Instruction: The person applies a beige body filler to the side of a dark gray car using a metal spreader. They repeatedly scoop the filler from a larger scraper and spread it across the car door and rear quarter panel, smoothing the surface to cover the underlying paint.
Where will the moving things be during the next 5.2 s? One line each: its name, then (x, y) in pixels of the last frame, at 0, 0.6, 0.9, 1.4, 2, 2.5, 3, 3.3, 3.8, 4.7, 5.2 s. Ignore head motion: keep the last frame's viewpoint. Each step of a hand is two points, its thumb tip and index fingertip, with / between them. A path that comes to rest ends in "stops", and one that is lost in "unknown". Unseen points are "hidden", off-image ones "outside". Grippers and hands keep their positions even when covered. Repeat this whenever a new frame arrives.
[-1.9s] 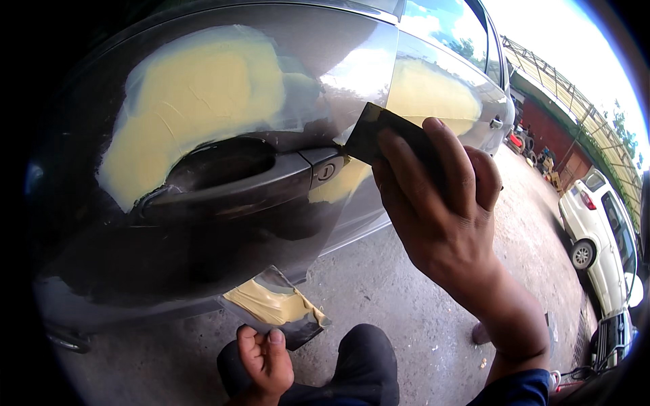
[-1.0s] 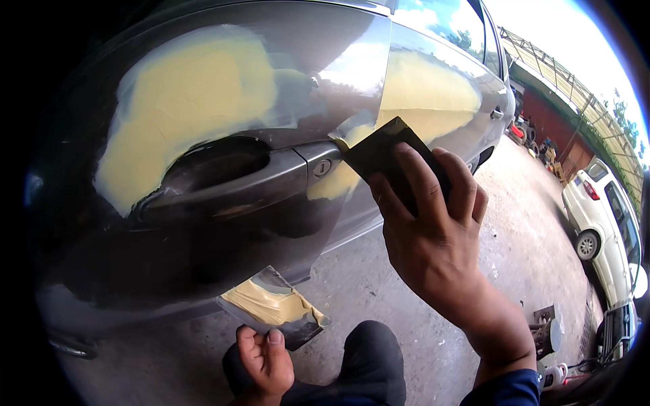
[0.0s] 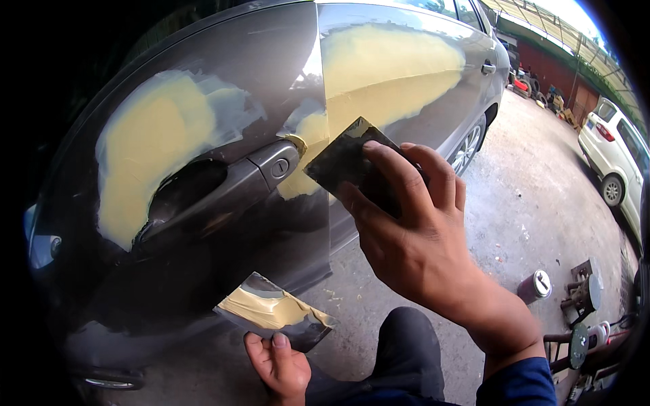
dark metal spreader: (361, 168) (378, 171) (349, 146) (349, 173) (362, 276) (360, 265) (362, 167) (357, 164) (354, 172) (353, 276) (361, 153)
metal scraper loaded with beige filler: (274, 312) (257, 301) (263, 304) (254, 305) (245, 289) (236, 306) (246, 304) (247, 305) (247, 304) (264, 296) (261, 301)
left hand: (278, 340)/(267, 316) (263, 336)/(246, 305) (267, 335)/(252, 306) (258, 336)/(245, 307) (258, 328)/(239, 300) (255, 333)/(231, 309) (256, 331)/(240, 311) (254, 331)/(238, 311) (253, 330)/(238, 309) (263, 323)/(250, 294) (262, 328)/(248, 301)
right hand: (372, 223)/(357, 193) (380, 216)/(363, 192) (354, 191)/(344, 163) (345, 221)/(329, 188) (367, 315)/(353, 288) (368, 302)/(355, 277) (359, 212)/(351, 188) (352, 208)/(345, 184) (355, 216)/(343, 191) (369, 310)/(350, 286) (360, 195)/(353, 170)

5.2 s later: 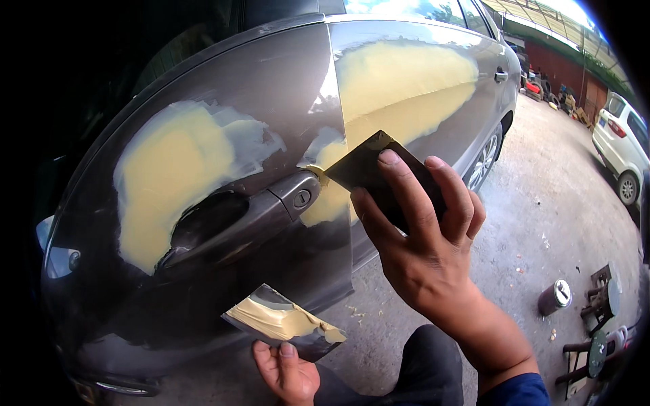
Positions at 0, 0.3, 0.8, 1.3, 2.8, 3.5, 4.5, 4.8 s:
dark metal spreader: (383, 181) (370, 172) (374, 200) (351, 288) (383, 259) (362, 189) (334, 235) (347, 253)
metal scraper loaded with beige filler: (283, 323) (284, 324) (276, 326) (278, 324) (292, 322) (288, 329) (273, 334) (270, 331)
right hand: (382, 222)/(376, 199) (373, 212)/(367, 186) (374, 244)/(354, 217) (361, 336)/(344, 307) (401, 298)/(374, 282) (364, 230)/(352, 195) (331, 273)/(325, 237) (345, 292)/(338, 257)

